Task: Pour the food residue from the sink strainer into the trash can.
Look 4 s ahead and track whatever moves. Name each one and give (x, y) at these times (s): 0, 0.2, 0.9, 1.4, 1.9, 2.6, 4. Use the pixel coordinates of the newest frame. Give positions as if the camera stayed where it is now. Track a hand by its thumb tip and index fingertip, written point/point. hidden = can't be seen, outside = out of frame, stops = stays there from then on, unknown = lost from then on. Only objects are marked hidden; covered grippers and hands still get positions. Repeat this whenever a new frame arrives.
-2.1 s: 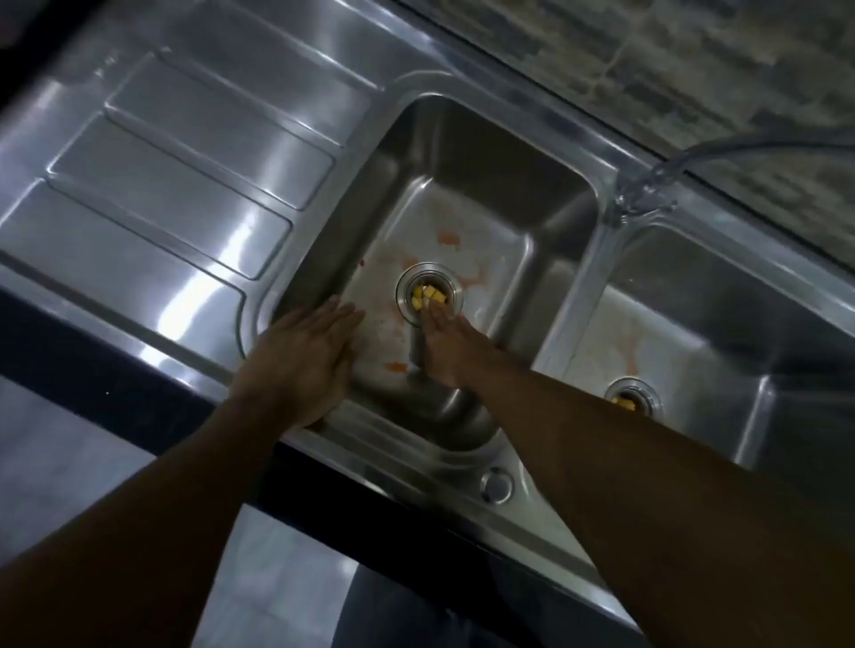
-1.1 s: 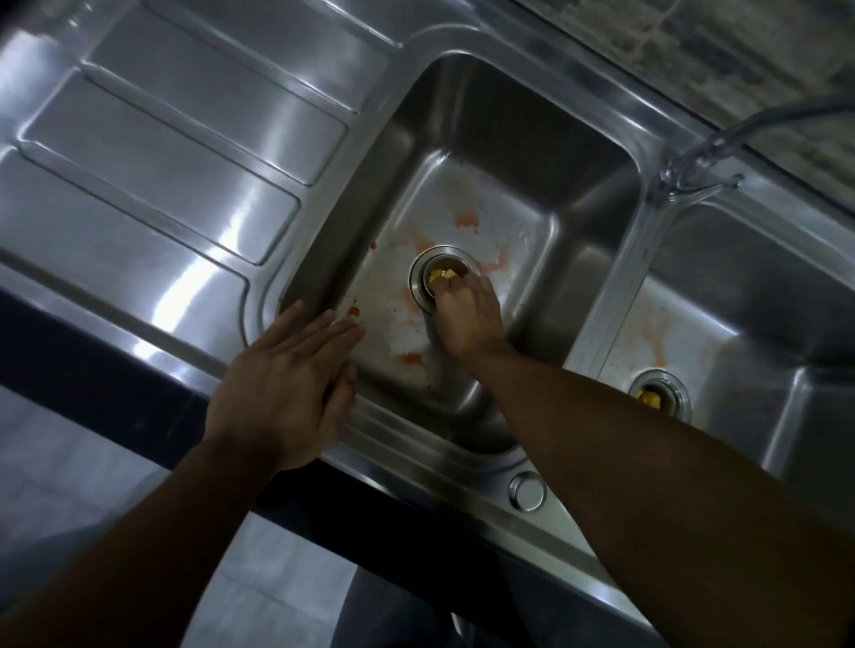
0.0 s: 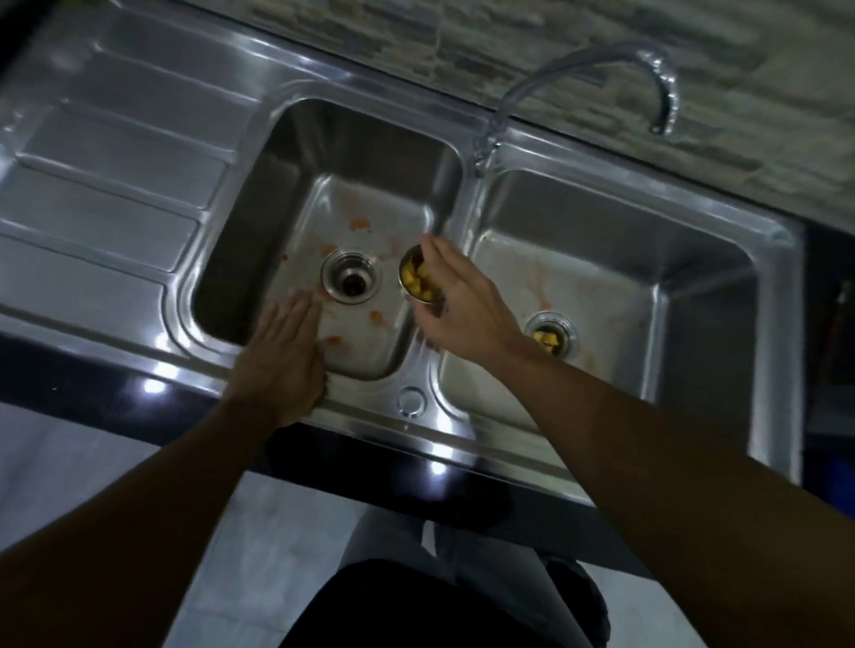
metal sink strainer cup: (419, 275) (500, 289) (506, 352) (502, 358) (510, 361) stops
metal sink strainer cup: (546, 339) (546, 339) (546, 339) (546, 339) (546, 339) (548, 339) (570, 389)
left hand: (320, 342)/(313, 300) (427, 355)/(423, 311) (470, 311)/(466, 270) stops
right hand: (414, 302)/(428, 235) (489, 313)/(510, 253) (503, 374)/(515, 326) (497, 382)/(512, 325) (550, 371)/(552, 362) (538, 368)/(546, 347) (564, 408)/(575, 363)

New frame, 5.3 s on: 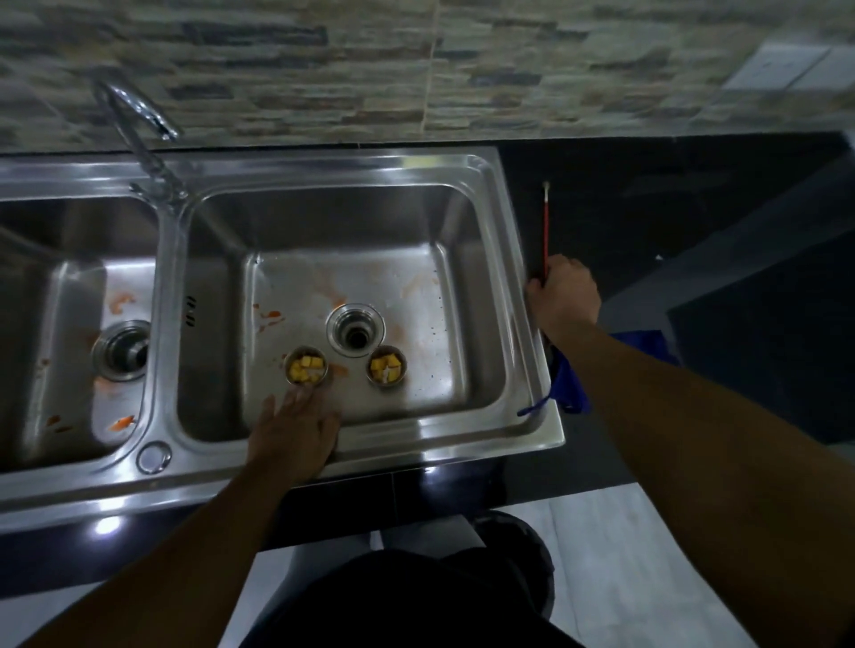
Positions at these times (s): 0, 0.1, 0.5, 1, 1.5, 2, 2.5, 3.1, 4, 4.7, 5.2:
metal sink strainer cup: (307, 367) (307, 367) (307, 367) (307, 367) (307, 367) (307, 367) (307, 367) (302, 356) (394, 411) (589, 563) (542, 581)
thin red paintbrush: (545, 243) (547, 243) (500, 248) (351, 298) (359, 318) (370, 400) (357, 405) (367, 418) (525, 453) outside outside
left hand: (330, 410)/(324, 388) (330, 410)/(325, 393) (366, 358)/(371, 343) (316, 306)/(340, 258) (303, 348)/(313, 333) (267, 386)/(271, 361) (297, 401)/(293, 344) (312, 386)/(302, 338) (416, 450)/(392, 387) (572, 612)/(606, 544) (530, 612)/(555, 565)
right hand: (542, 278)/(550, 273) (551, 284)/(553, 277) (520, 286)/(520, 278) (414, 320)/(411, 301) (334, 331)/(332, 323) (358, 395)/(343, 375) (350, 408)/(351, 384) (357, 410)/(352, 388) (496, 434)/(498, 443) (670, 634)/(674, 613) outside

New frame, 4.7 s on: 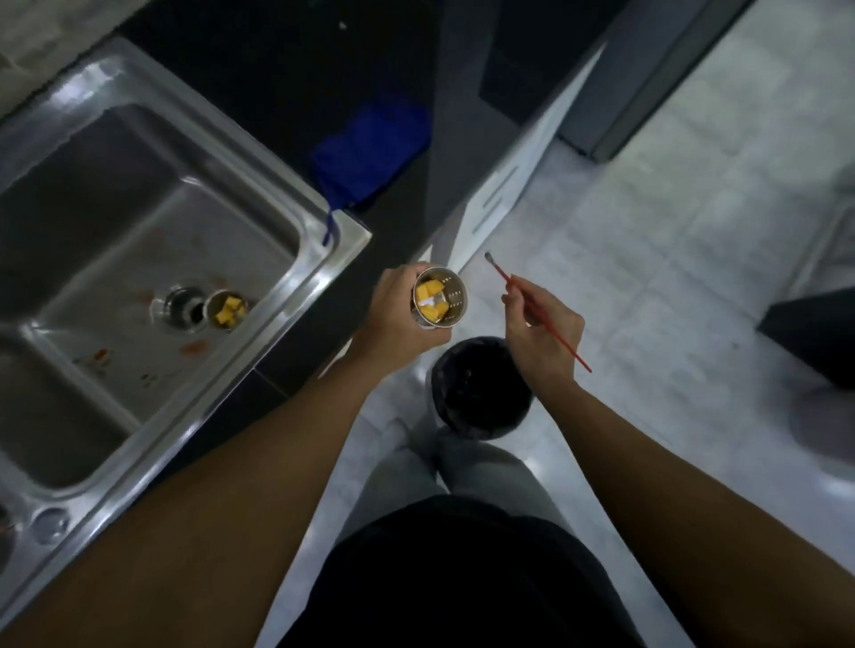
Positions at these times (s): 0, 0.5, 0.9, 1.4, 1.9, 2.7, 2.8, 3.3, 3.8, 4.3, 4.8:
metal sink strainer cup: (437, 297) (462, 354) (479, 372) (475, 379) (474, 386) (482, 391) stops
thin red paintbrush: (537, 311) (553, 408) (545, 410) (529, 407) (521, 419) (540, 424) (538, 423) (543, 418) (530, 413) stops
left hand: (449, 338)/(434, 272) (472, 376)/(467, 332) (485, 387)/(486, 349) (481, 390)/(482, 353) (482, 396)/(480, 363) (490, 401)/(487, 366) (493, 403)/(490, 367) (491, 402)/(487, 371) (488, 402)/(486, 370) stops
right hand: (516, 290)/(514, 277) (532, 388)/(531, 373) (522, 391)/(516, 378) (512, 391)/(507, 380) (503, 402)/(498, 393) (523, 407)/(519, 397) (518, 404)/(514, 395) (525, 400)/(520, 393) (512, 397)/(505, 391) stops

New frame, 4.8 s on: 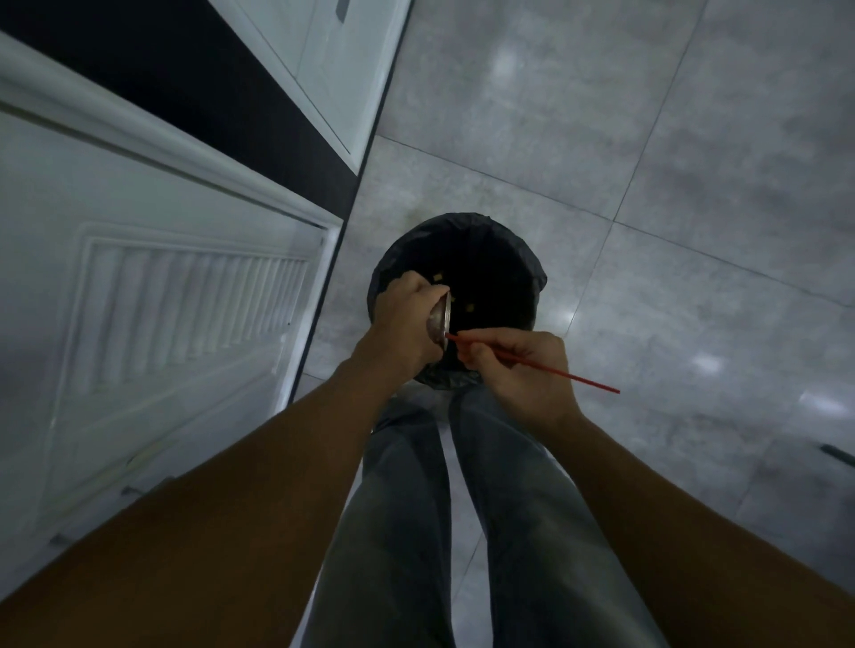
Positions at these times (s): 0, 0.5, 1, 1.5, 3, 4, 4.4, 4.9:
metal sink strainer cup: (441, 321) (438, 325) (437, 324) (449, 328) hidden outside outside outside
thin red paintbrush: (528, 362) (533, 359) (535, 359) (543, 361) hidden outside outside outside
left hand: (438, 352)/(440, 289) (433, 352)/(441, 285) (435, 352)/(436, 295) (447, 356)/(449, 308) unknown
right hand: (477, 341)/(460, 331) (486, 340)/(469, 329) (495, 343)/(481, 333) (498, 345)/(484, 334) unknown

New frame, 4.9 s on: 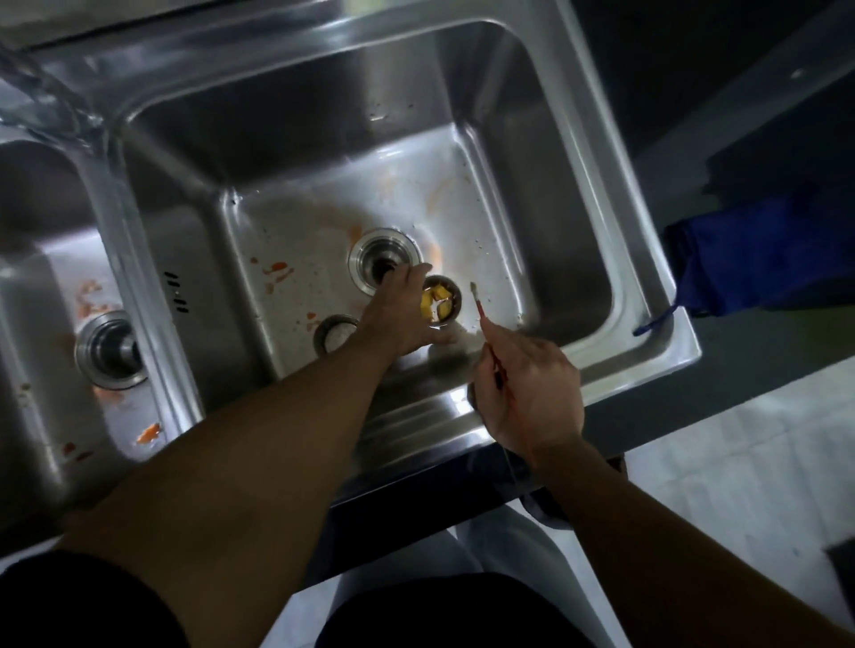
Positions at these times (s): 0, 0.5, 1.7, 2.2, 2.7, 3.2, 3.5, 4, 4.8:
metal sink strainer cup: (438, 301) (419, 297) (766, 545) (647, 510) (605, 495) (606, 495) (603, 493) (599, 492) (595, 487)
thin red paintbrush: (496, 357) (501, 359) outside (722, 619) (653, 564) (660, 571) (655, 566) (656, 557) (653, 557)
left hand: (455, 337)/(430, 270) (443, 325)/(417, 270) (766, 589)/(784, 523) (648, 540)/(660, 485) (604, 520)/(614, 481) (602, 517)/(617, 486) (598, 513)/(614, 484) (595, 512)/(611, 482) (588, 507)/(607, 477)
right hand: (486, 352)/(482, 323) (493, 344)/(487, 322) outside (704, 575)/(700, 562) (644, 533)/(638, 523) (646, 534)/(641, 524) (645, 534)/(640, 524) (643, 524)/(641, 517) (639, 530)/(632, 523)

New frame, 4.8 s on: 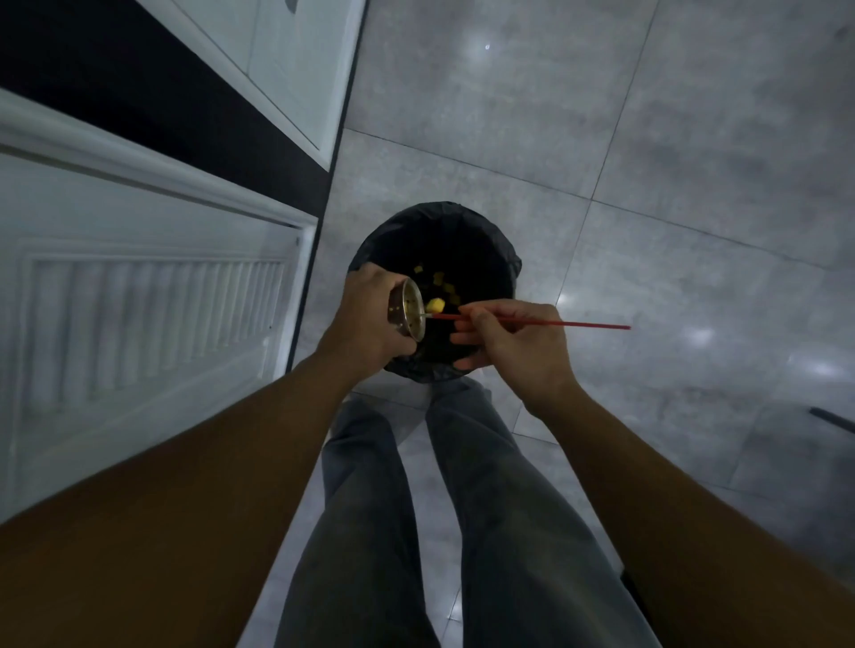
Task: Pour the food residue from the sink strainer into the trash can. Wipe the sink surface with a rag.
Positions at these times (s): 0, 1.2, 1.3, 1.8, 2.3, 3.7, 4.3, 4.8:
metal sink strainer cup: (407, 309) (417, 309) (414, 306) (423, 306) (424, 310) hidden outside outside
thin red paintbrush: (525, 321) (505, 324) (512, 327) (519, 334) (517, 341) hidden hidden outside
left hand: (413, 346)/(406, 282) (417, 342)/(416, 279) (415, 340)/(413, 282) (420, 339)/(422, 277) (421, 344)/(427, 286) unknown
right hand: (475, 311)/(465, 310) (458, 308)/(447, 301) (465, 309)/(456, 300) (473, 319)/(463, 308) (473, 323)/(463, 312) unknown

